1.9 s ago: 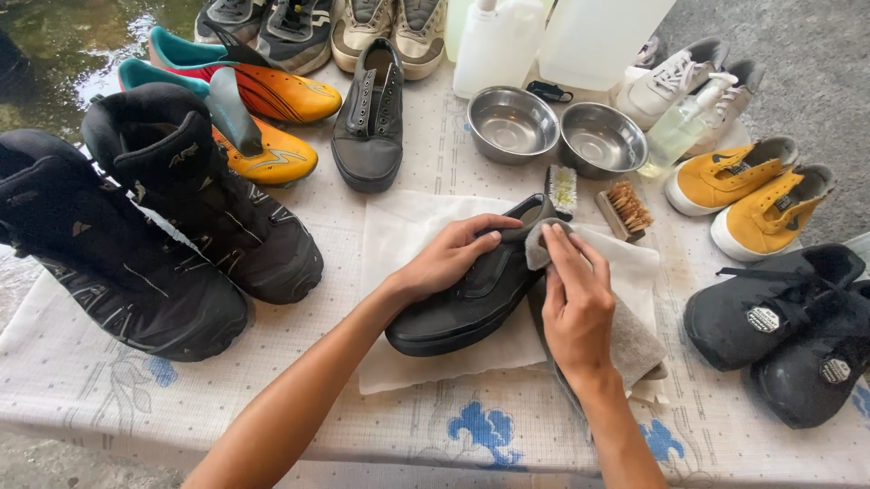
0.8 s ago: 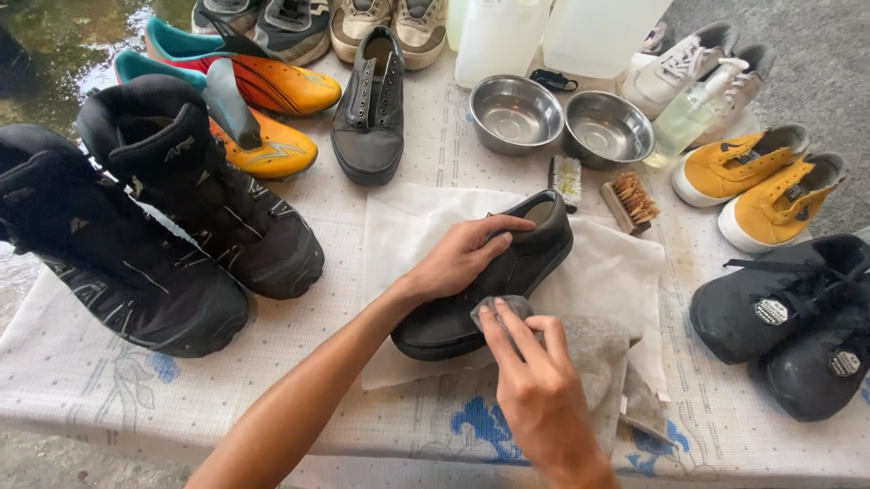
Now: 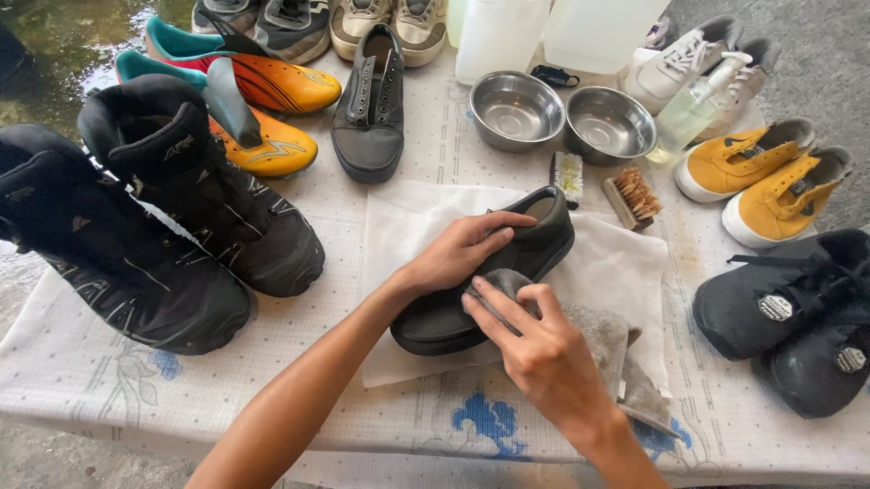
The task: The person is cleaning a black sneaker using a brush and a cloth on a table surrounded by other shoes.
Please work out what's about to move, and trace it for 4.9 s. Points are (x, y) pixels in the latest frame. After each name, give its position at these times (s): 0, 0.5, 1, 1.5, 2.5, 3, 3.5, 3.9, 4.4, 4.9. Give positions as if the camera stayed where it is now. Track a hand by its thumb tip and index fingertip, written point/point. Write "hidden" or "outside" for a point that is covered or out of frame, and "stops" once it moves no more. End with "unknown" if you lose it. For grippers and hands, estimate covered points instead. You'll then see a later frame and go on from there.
grey cleaning cloth: (593, 345) (598, 347) (600, 348) (602, 346) (566, 322) (565, 315) (569, 308) (684, 317) (667, 357) (801, 360)
left hand: (510, 232)/(534, 223) (515, 235)/(539, 227) (517, 237)/(541, 228) (513, 232)/(537, 224) (514, 226)/(541, 218) (511, 227)/(538, 216) (503, 233)/(523, 210) (510, 240)/(530, 224) (496, 237)/(523, 219) (498, 236)/(521, 205)
right hand: (513, 314)/(468, 294) (506, 321)/(474, 302) (506, 331)/(477, 310) (517, 334)/(490, 312) (564, 274)/(539, 251) (578, 261)/(545, 242) (590, 259)/(568, 240) (791, 271)/(789, 245) (714, 357)/(729, 329) (857, 394)/(856, 427)

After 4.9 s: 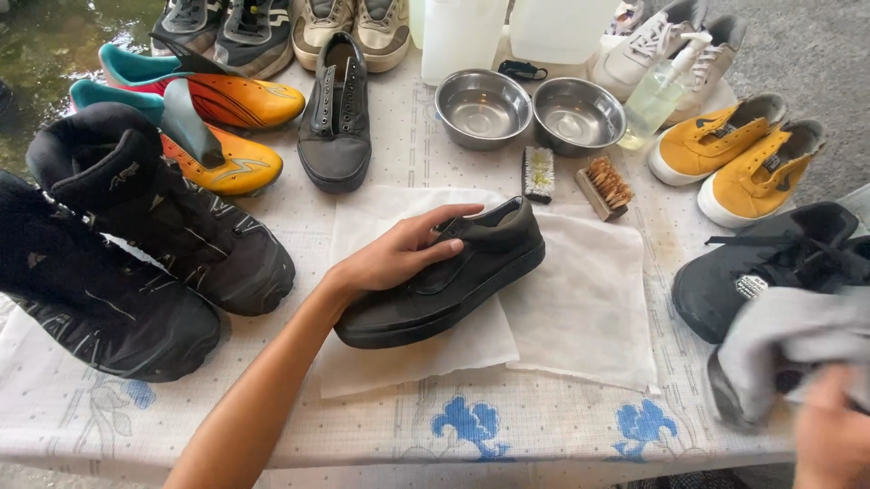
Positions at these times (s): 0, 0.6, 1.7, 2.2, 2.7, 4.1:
grey cleaning cloth: (786, 342) (648, 328) stops
wooden shoe brush: (604, 187) (604, 187) (600, 102) (525, 87) (482, 103) (495, 74)
left hand: (460, 243)/(483, 210) (445, 259)/(470, 208) (440, 248)/(464, 205) (439, 252)/(459, 206) (442, 258)/(461, 209) (442, 253)/(469, 216)
right hand: (842, 373)/(844, 407) (639, 242)/(663, 214) (600, 99)/(618, 86) (523, 92)/(531, 69) (475, 107)/(482, 89) (497, 81)/(508, 48)

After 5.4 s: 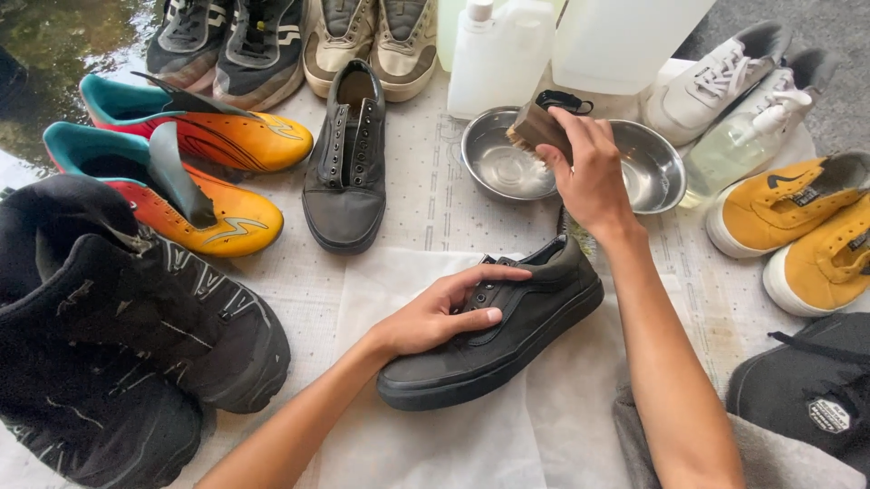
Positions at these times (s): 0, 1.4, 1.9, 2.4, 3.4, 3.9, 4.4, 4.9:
black low-top sneaker: (492, 330) (491, 349) (492, 350) (490, 351) (501, 350) stops
wooden shoe brush: (538, 132) (538, 100) (522, 123) (525, 124) (536, 71) (589, 43) (519, 117) (524, 113)
left hand: (502, 321)/(528, 273) (508, 313)/(547, 306) stops
right hand: (537, 145)/(550, 106) (547, 113)/(535, 70) (533, 134)/(522, 102) (535, 138)/(532, 101) (541, 92)/(555, 51) (574, 63)/(594, 25) (528, 128)/(536, 92) (540, 119)/(550, 80)

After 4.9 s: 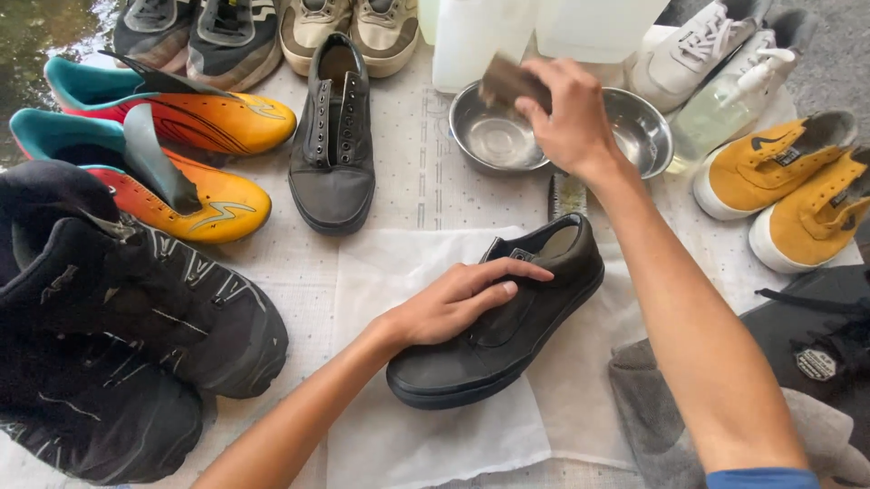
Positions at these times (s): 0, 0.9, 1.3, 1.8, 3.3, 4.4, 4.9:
wooden shoe brush: (513, 86) (639, 107) (622, 127) (628, 128) (653, 105) hidden (639, 112)
right hand: (528, 91)/(537, 50) (646, 118)/(660, 86) (629, 134)/(638, 110) (631, 133)/(642, 110) (653, 123)/(674, 90) unknown

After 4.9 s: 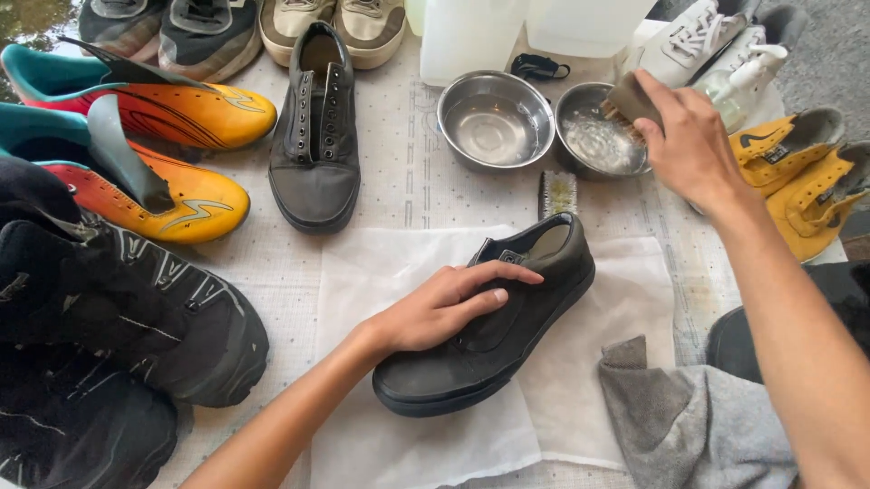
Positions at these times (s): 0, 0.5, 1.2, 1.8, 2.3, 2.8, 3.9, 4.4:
black low-top sneaker: (485, 321) (487, 318) (492, 328) (493, 325) (494, 321) (497, 322) (496, 317) (495, 283)
wooden shoe brush: (631, 105) (629, 102) (638, 103) (646, 95) (710, 39) (723, 62) (671, 92) (680, 89)
left hand: (504, 290)/(538, 281) (506, 292)/(539, 283) (514, 301)/(546, 286) (515, 301)/(546, 287) (511, 297)/(544, 284) (510, 293)/(543, 279) (516, 285)/(541, 271) (502, 252)/(533, 237)
right hand: (644, 120)/(642, 63) (654, 108)/(649, 57) (649, 121)/(646, 79) (658, 110)/(665, 68) (712, 51)/(725, 50) (681, 83)/(689, 44) (675, 107)/(693, 67) (685, 107)/(703, 74)

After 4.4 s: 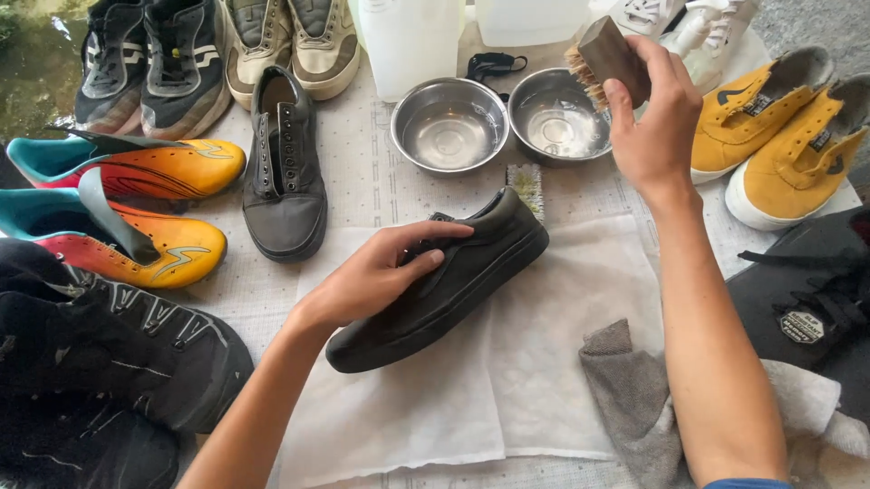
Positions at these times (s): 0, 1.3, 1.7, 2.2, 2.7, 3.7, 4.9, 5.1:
black low-top sneaker: (440, 285) (450, 318) (449, 315) (443, 312) (434, 319) (436, 323) (433, 329) (435, 330)
wooden shoe brush: (606, 62) (624, 80) (636, 107) (645, 87) (536, 284) hidden (484, 339) (497, 329)
left hand: (442, 255)/(473, 235) (453, 247)/(499, 253) (446, 243)/(497, 248) (430, 236)/(490, 244) (435, 237)/(493, 241) (441, 240)/(497, 247) (447, 251)/(502, 246) (449, 252)/(506, 247)
right hand: (616, 79)/(625, 43) (692, 60)/(632, 57) (692, 80)/(628, 86) (705, 84)/(611, 80) (517, 327)/(550, 253) unknown

